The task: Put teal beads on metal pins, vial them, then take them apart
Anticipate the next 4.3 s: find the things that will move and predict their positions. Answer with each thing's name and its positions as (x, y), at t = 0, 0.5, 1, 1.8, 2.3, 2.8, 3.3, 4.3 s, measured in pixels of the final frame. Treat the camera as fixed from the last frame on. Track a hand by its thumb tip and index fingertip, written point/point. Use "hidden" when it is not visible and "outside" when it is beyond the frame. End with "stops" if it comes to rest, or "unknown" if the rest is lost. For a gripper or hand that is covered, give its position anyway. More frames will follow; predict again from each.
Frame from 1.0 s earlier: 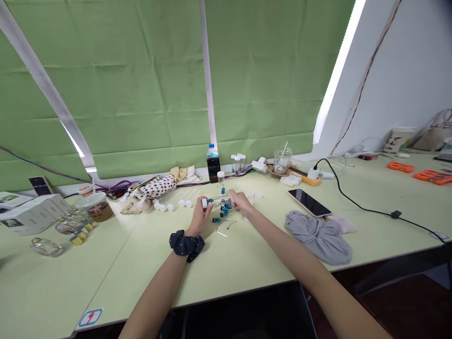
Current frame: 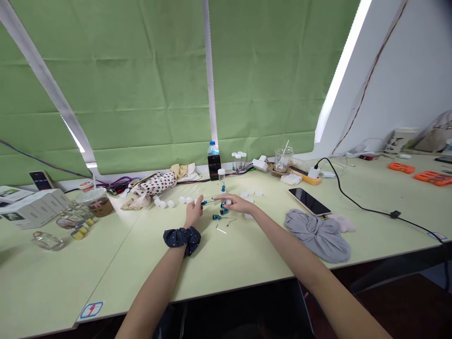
clear vial with white end: (222, 180) (222, 180) (222, 180) (222, 180) (222, 180) (222, 180) (225, 181) (210, 199)
white vial cap: (228, 202) (233, 200) (236, 198) (257, 186) (266, 189) (267, 193) stops
left hand: (202, 196)/(199, 207) (200, 195)/(200, 206) (201, 196)/(196, 204) (197, 203)/(194, 200) (197, 204)/(199, 197) (205, 206)/(205, 197) (209, 204)/(205, 193) (200, 196)/(198, 206)
right hand: (223, 206)/(216, 201) (228, 206)/(222, 202) (231, 204)/(229, 204) (253, 188)/(255, 187) (265, 188)/(266, 187) (237, 177)/(239, 170) (228, 176)/(232, 176) (224, 201)/(218, 196)

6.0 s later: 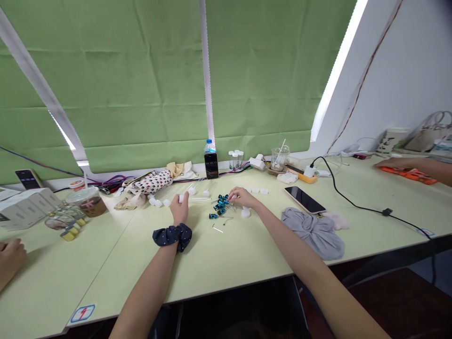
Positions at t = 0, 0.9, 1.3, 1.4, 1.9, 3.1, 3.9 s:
white vial cap: (234, 196) (269, 187) (271, 190) stops
left hand: (187, 193)/(186, 199) (190, 202)/(191, 199) (200, 204)/(199, 194) (204, 204)/(206, 194) (208, 203)/(211, 189) (191, 197)/(190, 190) (172, 197)/(168, 192)
right hand: (230, 201)/(228, 200) (268, 188)/(270, 184) (263, 186)/(264, 182) (248, 185)/(247, 182) (212, 188)/(210, 181) (207, 203)/(206, 202) (205, 214)/(206, 205)

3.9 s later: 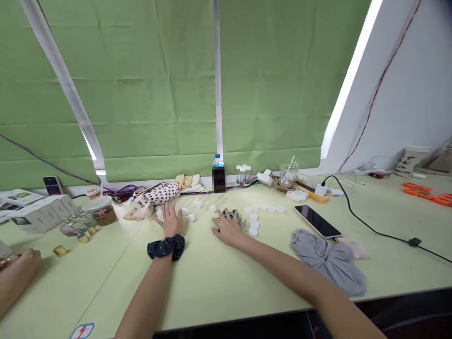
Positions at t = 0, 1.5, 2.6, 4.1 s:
left hand: (179, 210)/(176, 204) (227, 232)/(228, 228) (214, 219)/(216, 217) (214, 221)/(213, 219)
right hand: (212, 229)/(212, 220) (241, 229)/(238, 230) (236, 234)/(229, 231) (213, 331)/(209, 310)

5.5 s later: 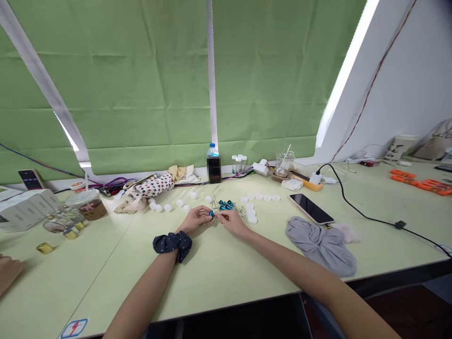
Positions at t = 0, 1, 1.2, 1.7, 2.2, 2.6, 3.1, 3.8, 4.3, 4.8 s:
left hand: (212, 218)/(211, 213) (214, 223)/(211, 219) (214, 222)/(210, 218) (215, 223)/(211, 218) (216, 225)/(211, 220) stops
right hand: (218, 216)/(214, 218) (220, 220)/(217, 224) (219, 219)/(218, 224) (220, 218)/(221, 222) (220, 220)/(223, 223) (220, 221)/(223, 222) (221, 222)/(222, 223) stops

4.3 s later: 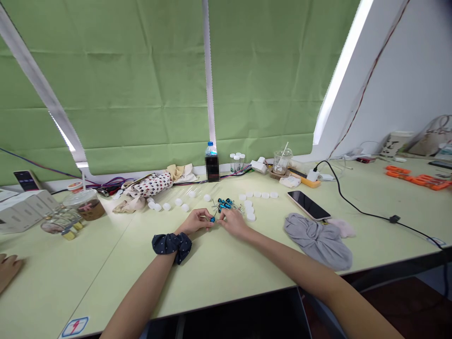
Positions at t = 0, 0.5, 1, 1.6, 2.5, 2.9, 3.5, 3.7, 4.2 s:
shiny teal bead: (213, 219) (212, 219) (213, 220) (211, 217) (207, 210) (204, 215) (206, 218) stops
thin metal pin: hidden hidden hidden hidden hidden hidden (207, 208) (205, 204) (177, 213)
left hand: (214, 225)/(210, 220) (214, 225)/(209, 219) (214, 226)/(210, 220) (213, 222)/(211, 216) (208, 213)/(211, 208) (205, 210)/(207, 208) (207, 214)/(209, 214) (205, 211)/(207, 211) (180, 218)/(182, 213)
right hand: (219, 221)/(220, 221) (219, 219)/(218, 222) (218, 222)/(218, 221) (219, 220)/(217, 223) (224, 222)/(221, 224) (223, 220)/(222, 224) (222, 220)/(222, 224) (221, 219)/(222, 223) (228, 214)/(229, 213)

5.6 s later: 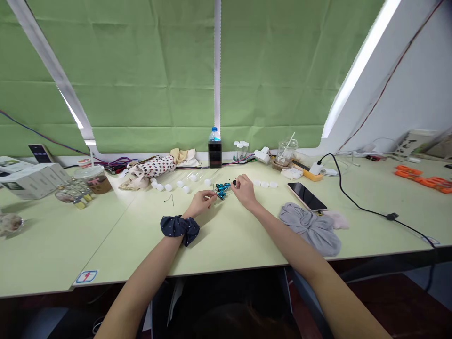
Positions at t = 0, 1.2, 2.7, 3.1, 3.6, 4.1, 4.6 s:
right hand: (234, 184)/(235, 187) (223, 190)/(224, 190) (231, 188)/(232, 187) (233, 193)/(234, 186) (232, 189)/(235, 190) (226, 186)/(228, 188) (222, 198)/(223, 200)

